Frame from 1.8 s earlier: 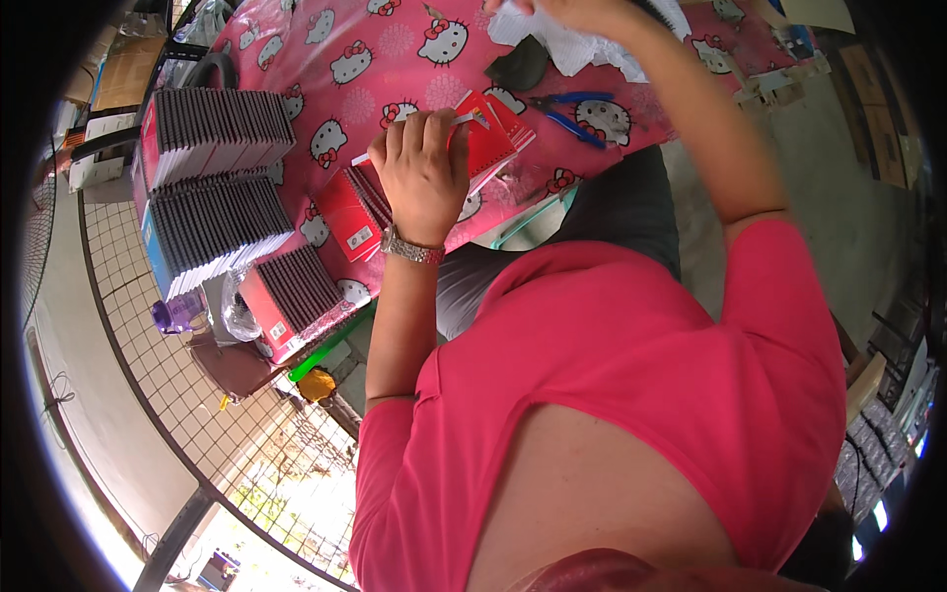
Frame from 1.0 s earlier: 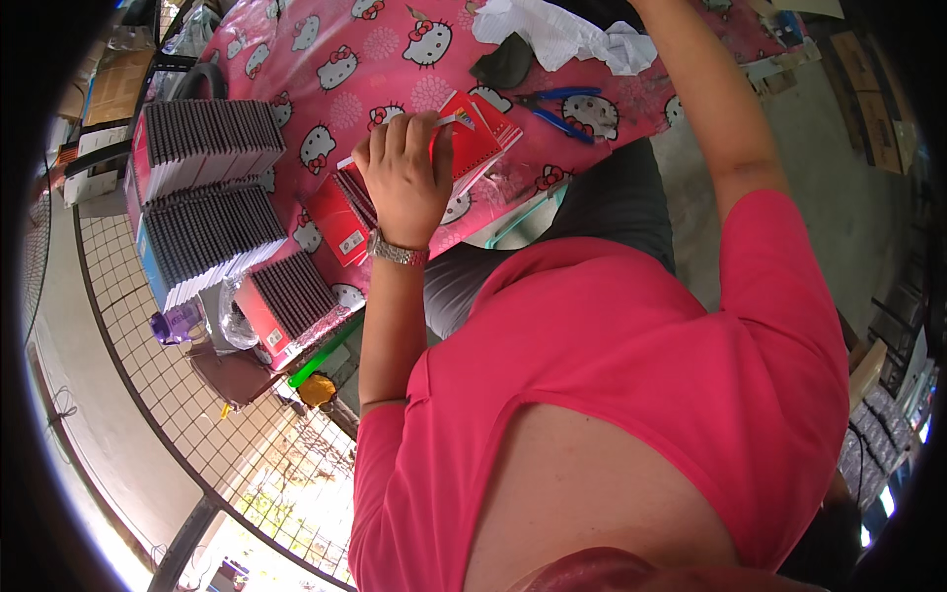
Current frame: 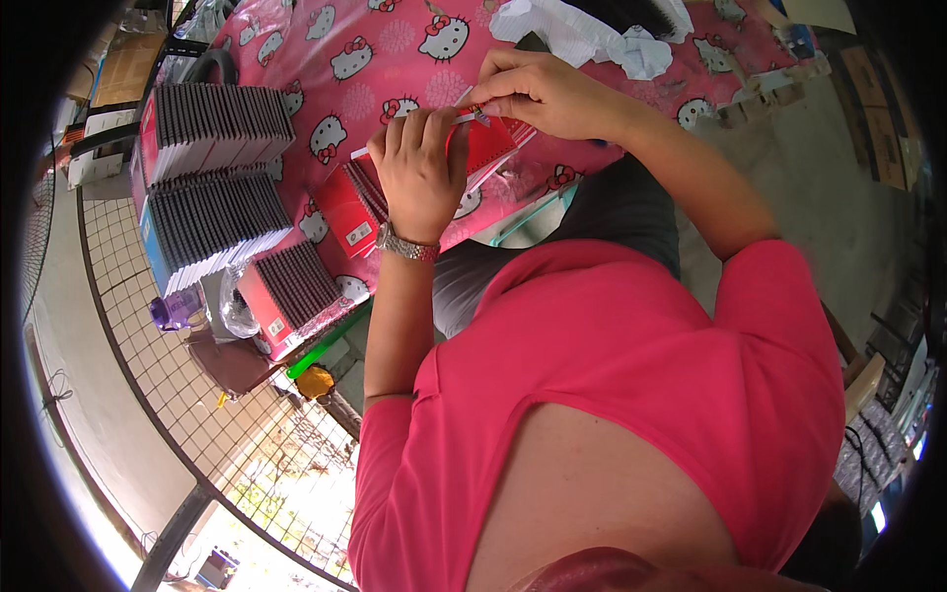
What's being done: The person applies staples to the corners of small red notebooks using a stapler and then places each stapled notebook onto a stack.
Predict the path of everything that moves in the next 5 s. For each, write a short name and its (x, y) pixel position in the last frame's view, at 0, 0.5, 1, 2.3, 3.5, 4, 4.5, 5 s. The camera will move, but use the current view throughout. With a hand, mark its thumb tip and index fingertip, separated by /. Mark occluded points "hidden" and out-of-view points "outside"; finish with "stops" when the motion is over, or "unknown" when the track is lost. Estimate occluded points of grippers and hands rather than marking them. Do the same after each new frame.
blue-handled pliers: (569, 109) (569, 109) (569, 109) (569, 109) (570, 119) (438, 187) (437, 183) (572, 113)
dark rubber pad: (530, 44) (530, 44) hidden (457, 107) (490, 58) stops
small red notebook: (438, 127) (439, 133) (437, 137) (433, 156) (439, 138) (446, 131) (422, 126) (345, 203)
black spiral coil: (506, 117) (497, 120) (500, 121) (450, 140) (427, 117) (433, 116) (402, 123) (365, 195)
left hand: (461, 126)/(453, 112) (462, 127)/(450, 112) (464, 131)/(453, 116) (437, 151)/(414, 133) (407, 150)/(394, 141) (407, 161)/(398, 150) (380, 174)/(379, 165) (353, 208)/(333, 206)
right hand: (489, 108)/(466, 103) (485, 125)/(470, 110) (483, 76)/(483, 63) (481, 134)/(433, 127) (568, 134)/(565, 96) (454, 191)/(420, 156) (462, 181)/(444, 160) (584, 10)/(590, 1)

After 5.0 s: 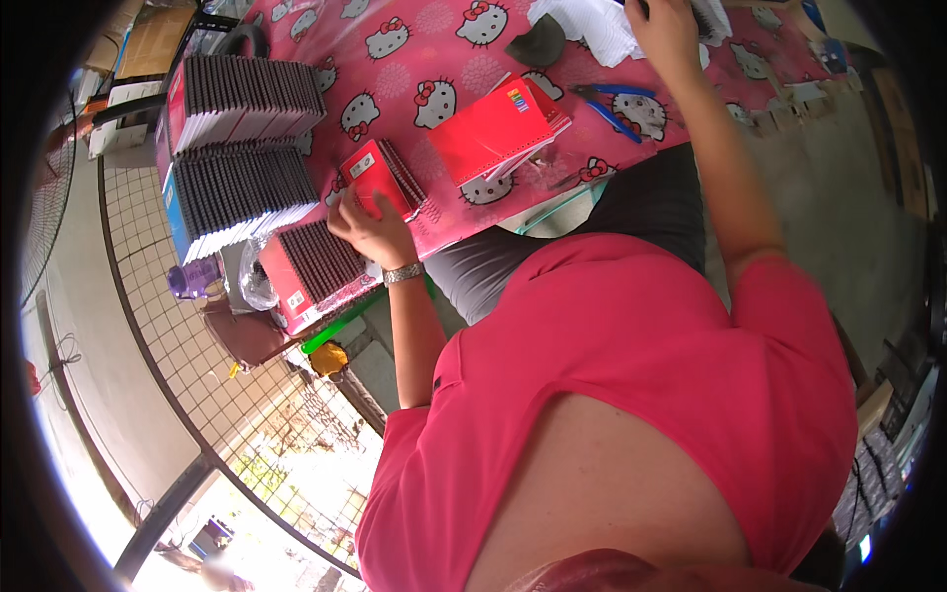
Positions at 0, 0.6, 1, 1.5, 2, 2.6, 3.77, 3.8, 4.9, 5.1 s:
dark rubber pad: (537, 44) (537, 44) (537, 44) (537, 44) (537, 44) (537, 44) (524, 50) (522, 47) (468, 104) (459, 105)
small red notebook: (488, 132) (492, 117) (487, 116) (460, 131) (461, 135) (461, 142) (449, 153) (450, 150) (463, 144) (464, 145)
black spiral coil: hidden hidden hidden (571, 73) (550, 109) (536, 122) (519, 142) (519, 139) (490, 128) (484, 129)
left hand: (382, 186)/(361, 182) (518, 153)/(519, 137) (484, 133)/(495, 113) (487, 130)/(481, 116) (489, 129)/(480, 117) (510, 132)/(496, 112) (492, 144)/(475, 128) (489, 144)/(468, 128) (446, 145)/(430, 131) (446, 148)/(434, 131)
right hand: (623, 5)/outside outside outside (548, 49)/(538, 39) (520, 109)/(500, 98) (534, 128)/(503, 95) (526, 66)/(522, 46) (524, 67)/(513, 47) (500, 114)/(454, 110) (497, 109)/(451, 111)

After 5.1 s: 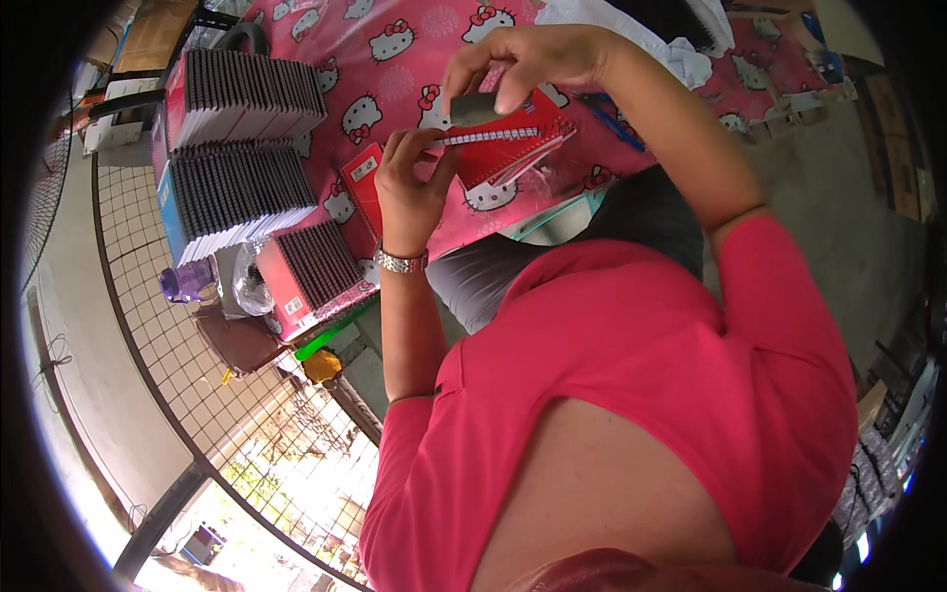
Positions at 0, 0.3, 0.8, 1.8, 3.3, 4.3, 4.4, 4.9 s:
blue-handled pliers: (610, 117) (610, 117) (610, 117) (545, 123) hidden (632, 119) stops
dark rubber pad: (475, 108) (475, 114) (548, 57) (547, 53) (547, 53) (547, 53) (547, 53) (536, 52)
small red notebook: (476, 149) (483, 148) (479, 119) (428, 116) (396, 181) stops
small red notebook: hidden hidden hidden (491, 138) (476, 142) stops
black spiral coil: (494, 135) (488, 135) (467, 99) (424, 110) (411, 174) stops
black spiral coil: hidden hidden hidden hidden (563, 113) (543, 134) (537, 136) (539, 142)
left hand: (454, 152)/(443, 134) (457, 148)/(442, 129) (435, 134)/(428, 122) (378, 160)/(376, 141) (524, 129)/(486, 129) (514, 143)/(507, 120) (511, 143)/(504, 122) (510, 149)/(483, 126)
right hand: (512, 114)/(464, 115) (503, 122)/(460, 111) (563, 92)/(555, 49) (547, 138)/(536, 100) (547, 107)/(529, 95) (542, 133)/(528, 111) (532, 130)/(519, 110) (534, 71)/(517, 45)

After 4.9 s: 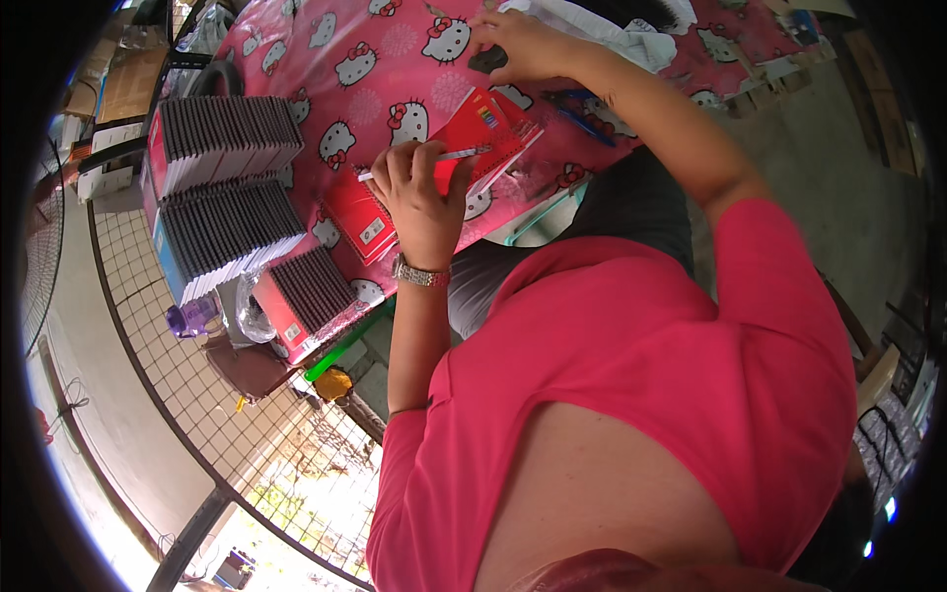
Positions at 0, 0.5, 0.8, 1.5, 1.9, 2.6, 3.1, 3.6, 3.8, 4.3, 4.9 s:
blue-handled pliers: (580, 114) (580, 114) (580, 114) (580, 114) (564, 111) (546, 109) (428, 186) (435, 194) (529, 102) (574, 119) (574, 119)
dark rubber pad: (488, 59) (480, 116) (459, 136) (423, 142) (414, 149) (487, 62) stops
small red notebook: (436, 166) (445, 166) (449, 167) (440, 168) (439, 167) (430, 133) (430, 128) (410, 133) (342, 205) (345, 221) (345, 221)
small red notebook: hidden hidden hidden hidden hidden hidden hidden (458, 144) (458, 144) (458, 144) (428, 153)
black spiral coil: (500, 149) (481, 153) (466, 152) (445, 154) (445, 149) (418, 114) (413, 116) (405, 126) (315, 211) (365, 208) (365, 208)
left hand: (474, 161)/(443, 143) (477, 163)/(450, 144) (440, 165)/(421, 146) (416, 167)/(403, 149) (411, 165)/(398, 150) (392, 156)/(387, 148) (398, 162)/(386, 152) (379, 178)/(369, 170) (336, 234)/(328, 231) (450, 172)/(434, 155) (447, 153)/(446, 137)
right hand: (492, 77)/(471, 54) (512, 137)/(457, 136) (491, 144)/(436, 138) (456, 147)/(407, 148) (445, 148)/(399, 147) (548, 137)/(548, 93) (456, 200)/(425, 162) (457, 194)/(444, 174) (544, 120)/(537, 85) outside (495, 80)/(479, 69)

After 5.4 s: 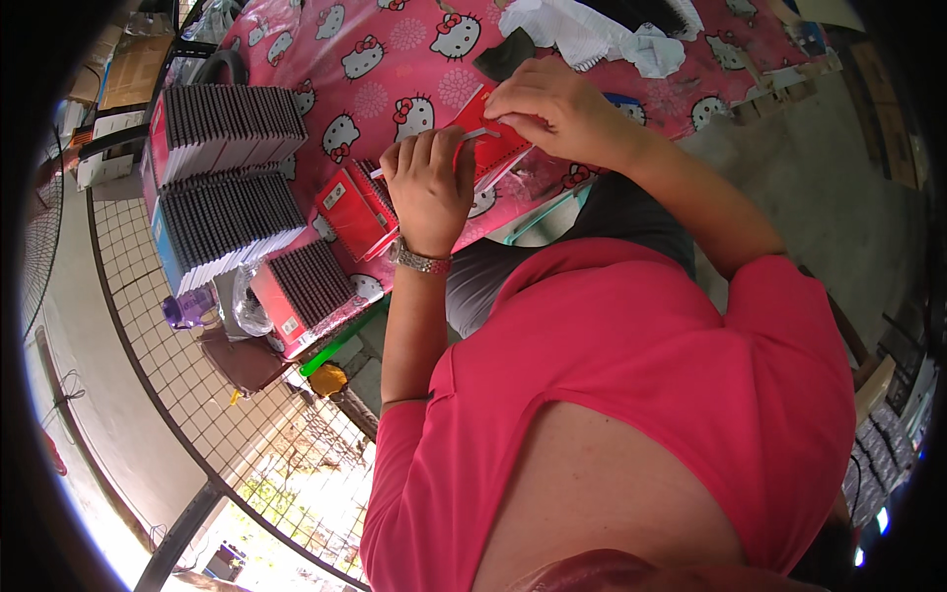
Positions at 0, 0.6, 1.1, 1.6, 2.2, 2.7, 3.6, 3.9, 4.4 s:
blue-handled pliers: (623, 102) (623, 102) (623, 102) (623, 102) (623, 102) (623, 102) (496, 162) (439, 174) (568, 108)
dark rubber pad: (505, 55) (505, 55) (499, 62) (509, 114) (469, 120) (447, 111) (539, 66) stops
small red notebook: (442, 151) (443, 150) (443, 159) (462, 158) (462, 162) (460, 151) (456, 128) (464, 122) (356, 183)
black spiral coil: (527, 126) (514, 133) (554, 127) (524, 146) (494, 143) (483, 133) (440, 105) (448, 109) (357, 178)
left hand: (470, 142)/(460, 132) (487, 144)/(477, 122) (479, 155)/(449, 138) (494, 161)/(463, 143) (440, 160)/(427, 142) (437, 152)/(424, 137) (416, 146)/(412, 137) (420, 161)/(410, 146) (317, 198)/(319, 181)
right hand: (507, 118)/(493, 110) (510, 134)/(487, 105) (507, 82)/(483, 57) (546, 137)/(478, 134) (513, 127)/(448, 124) (489, 122)/(430, 124) (509, 169)/(490, 122) (463, 196)/(439, 161) (569, 127)/(560, 96)

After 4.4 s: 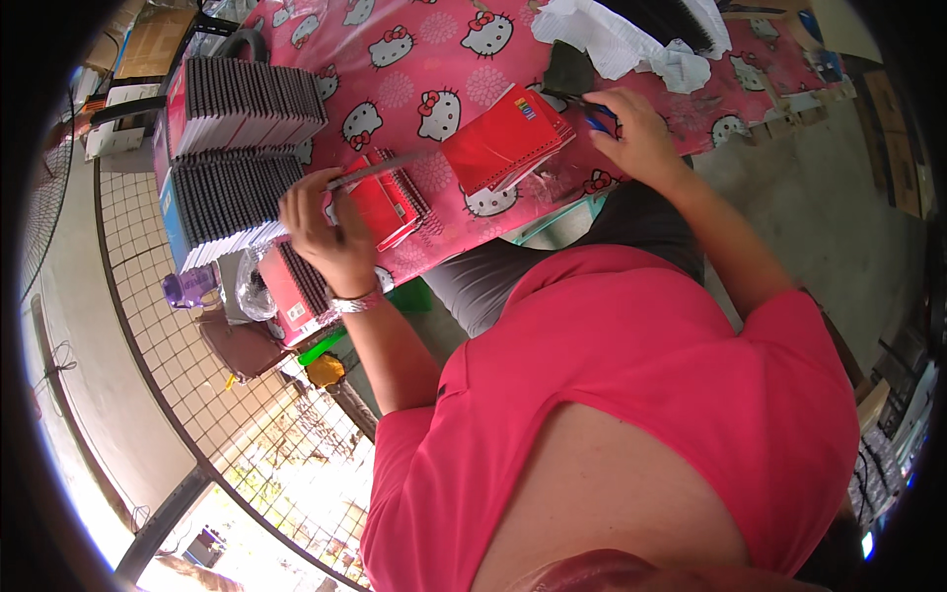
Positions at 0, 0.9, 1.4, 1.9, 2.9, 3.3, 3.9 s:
blue-handled pliers: (593, 114) (623, 130) stops
small red notebook: (379, 172) (372, 203) stops
small red notebook: (499, 139) (477, 142) (465, 144) (467, 143) (465, 142) (466, 141) hidden
black spiral coil: (382, 166) (396, 188) stops
left hand: (336, 185)/(340, 167) (484, 159)/(492, 138) (486, 135)/(477, 124) stops
right hand: (591, 134)/(585, 102) outside (577, 21)/(557, 13) outside outside (551, 15)/(540, 26) outside

